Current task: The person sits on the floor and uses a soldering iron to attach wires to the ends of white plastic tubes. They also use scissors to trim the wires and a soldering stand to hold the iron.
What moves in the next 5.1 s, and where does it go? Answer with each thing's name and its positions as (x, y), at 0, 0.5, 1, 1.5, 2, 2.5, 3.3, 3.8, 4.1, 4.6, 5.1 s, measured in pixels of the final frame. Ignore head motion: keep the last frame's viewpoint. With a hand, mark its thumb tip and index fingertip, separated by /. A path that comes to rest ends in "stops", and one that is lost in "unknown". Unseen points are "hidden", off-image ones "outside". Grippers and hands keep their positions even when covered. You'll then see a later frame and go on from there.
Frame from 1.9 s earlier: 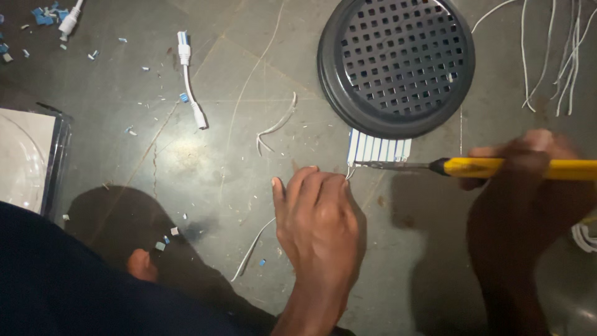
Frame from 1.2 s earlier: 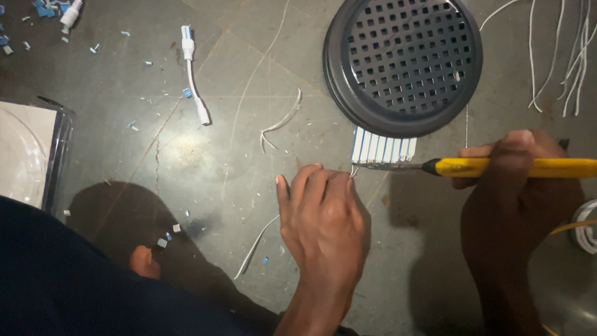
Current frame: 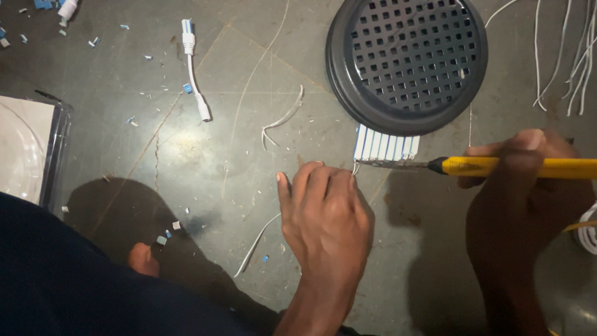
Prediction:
yellow soldering iron: (483, 167) (487, 166) (501, 164) (518, 165) (538, 161) outside outside outside outside outside (519, 176)
short white wire: (278, 216) (278, 216) (277, 214) (276, 216) (287, 242) (293, 230) (294, 230) (294, 230) (294, 229) (291, 226) (287, 221)
left hand: (349, 182)/(347, 176) (349, 182)/(347, 176) (351, 180)/(346, 171) (352, 178)/(347, 171) (351, 171)/(347, 165) (362, 172)/(360, 166) (360, 173)/(356, 170) (358, 174)/(355, 170) (360, 175)/(355, 170) (359, 175)/(354, 173) (356, 176)/(353, 176)
right hand: (530, 135)/(486, 167) (539, 138)/(488, 166) (558, 146)/(503, 166) (582, 152)/(524, 170) outside/(548, 162) outside outside outside outside outside/(595, 177) (585, 152)/(529, 175)

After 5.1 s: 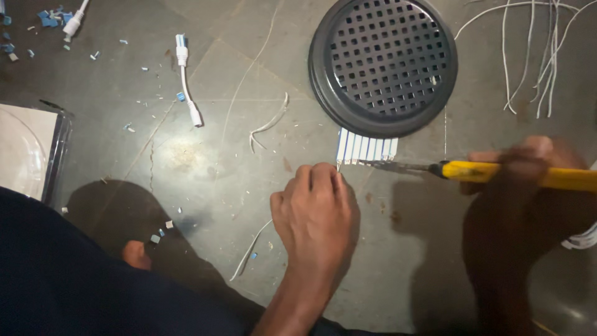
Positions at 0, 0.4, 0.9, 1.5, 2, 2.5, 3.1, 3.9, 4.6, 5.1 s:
yellow soldering iron: (485, 173) (449, 171) (442, 168) (435, 174) (439, 175) (438, 175) (450, 173) (494, 171) outside outside
short white wire: (270, 222) (265, 221) (263, 219) (264, 220) (264, 219) (264, 219) (264, 219) (265, 216) (319, 215) (319, 215)
left hand: (335, 177)/(333, 177) (334, 177)/(330, 180) (334, 175)/(329, 180) (333, 175)/(328, 180) (333, 179)/(329, 185) (334, 177)/(329, 182) (333, 177)/(330, 183) (333, 172)/(329, 174) (455, 150)/(470, 126) (534, 68)/(552, 64)
right hand: (540, 147)/(496, 172) (484, 137)/(449, 167) (474, 138)/(439, 161) (462, 143)/(435, 167) (467, 144)/(448, 169) (466, 143)/(448, 172) (488, 149)/(466, 165) (544, 142)/(502, 166) outside outside

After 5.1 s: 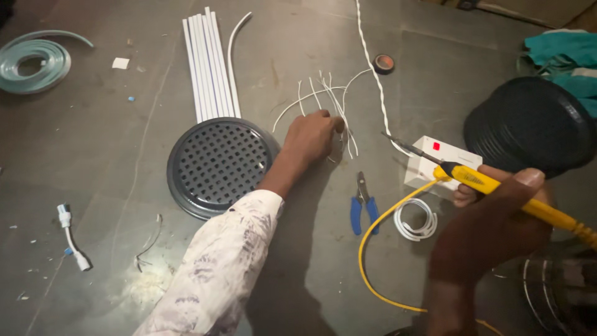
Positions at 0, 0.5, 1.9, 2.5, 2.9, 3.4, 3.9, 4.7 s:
yellow soldering iron: (489, 185) (494, 191) (448, 182) (364, 201) (361, 203) (358, 204) (358, 201) (354, 203)
short white wire: hidden (348, 132) (301, 238) (248, 244) (247, 239) (246, 240) (238, 285) (242, 289)
left hand: (332, 135)/(341, 129) (345, 143)/(351, 138) (300, 228)/(293, 228) (245, 246)/(253, 245) (241, 241)/(249, 241) (240, 239)/(246, 243) (244, 244)/(253, 246) (252, 257)/(256, 254)
right hand: (530, 175)/(476, 178) (542, 186)/(489, 183) (474, 169)/(437, 173) (365, 180)/(357, 194) (364, 182)/(355, 199) (363, 181)/(352, 194) (367, 179)/(358, 199) (361, 181)/(351, 201)

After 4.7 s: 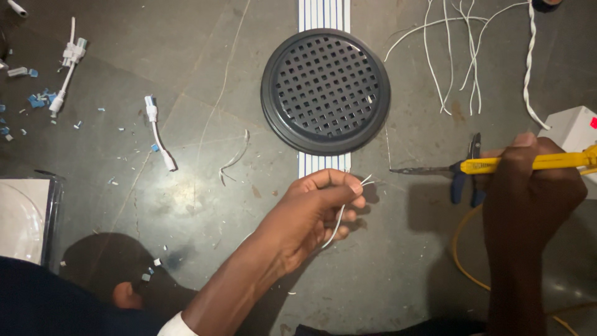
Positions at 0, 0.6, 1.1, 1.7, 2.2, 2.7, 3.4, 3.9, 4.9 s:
yellow soldering iron: (498, 164) (484, 163) (475, 162) (439, 174) (403, 186) (389, 188) (379, 188) (377, 191) (391, 187)
short white wire: (337, 225) (314, 196) (309, 193) (302, 192) stops
left hand: (355, 195)/(357, 192) (308, 198)/(311, 213) (307, 202)/(300, 195) (300, 198)/(296, 197) (299, 197)/(293, 198) (301, 200)/(295, 201) stops
right hand: (528, 138)/(491, 161) (510, 141)/(479, 165) (502, 142)/(476, 156) (466, 150)/(441, 170) (423, 158)/(404, 179) (406, 160)/(390, 176) (391, 162)/(381, 184) (388, 165)/(374, 181) (407, 162)/(393, 182)

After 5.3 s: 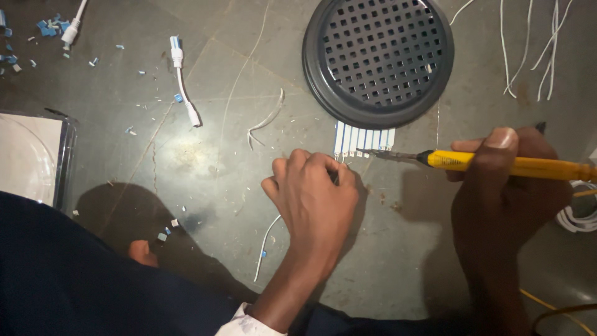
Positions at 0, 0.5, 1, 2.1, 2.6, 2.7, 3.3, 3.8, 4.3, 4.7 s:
yellow soldering iron: (469, 162) (482, 159) (488, 158) (484, 160) (482, 161) (480, 160) (477, 162) (487, 161) outside (582, 170)
short white wire: (342, 161) (346, 164) (355, 169) (347, 161) (349, 160) (348, 160) (349, 160) (349, 160) (347, 210) (344, 250)
left hand: (341, 170)/(335, 171) (344, 171)/(346, 157) (350, 173)/(348, 164) (346, 169)/(341, 167) (345, 169)/(341, 168) (345, 168)/(341, 169) (349, 170)/(342, 166) (350, 169)/(343, 169) (363, 157)/(354, 155) (355, 167)/(351, 159)
right hand: (504, 132)/(467, 156) (521, 130)/(484, 156) (529, 127)/(491, 156) (525, 128)/(486, 155) (520, 130)/(480, 153) (518, 133)/(479, 154) (512, 130)/(477, 154) (529, 131)/(490, 154) outside/(596, 175) outside/(563, 168)

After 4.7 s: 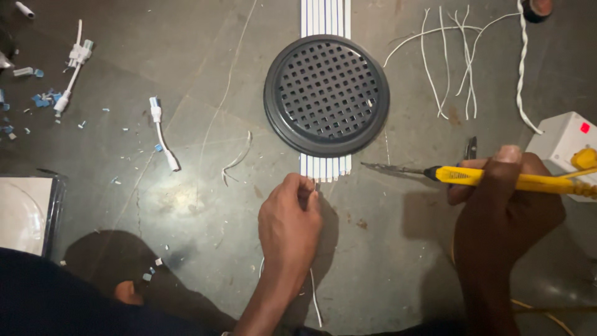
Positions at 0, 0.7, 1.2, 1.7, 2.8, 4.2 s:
yellow soldering iron: (477, 177) (461, 176) (458, 178) (452, 176) (405, 182) (477, 166)
short white wire: (312, 273) (310, 288) (303, 304) (314, 187) (309, 189) hidden
left hand: (314, 195)/(309, 189) (313, 191)/(309, 187) (310, 191)/(303, 190) (313, 193)/(307, 195) (311, 195)/(307, 204) (315, 177)/(310, 180)
right hand: (511, 149)/(467, 177) (493, 150)/(459, 167) (486, 150)/(456, 166) (483, 146)/(455, 163) (420, 156)/(404, 180) (499, 144)/(463, 159)

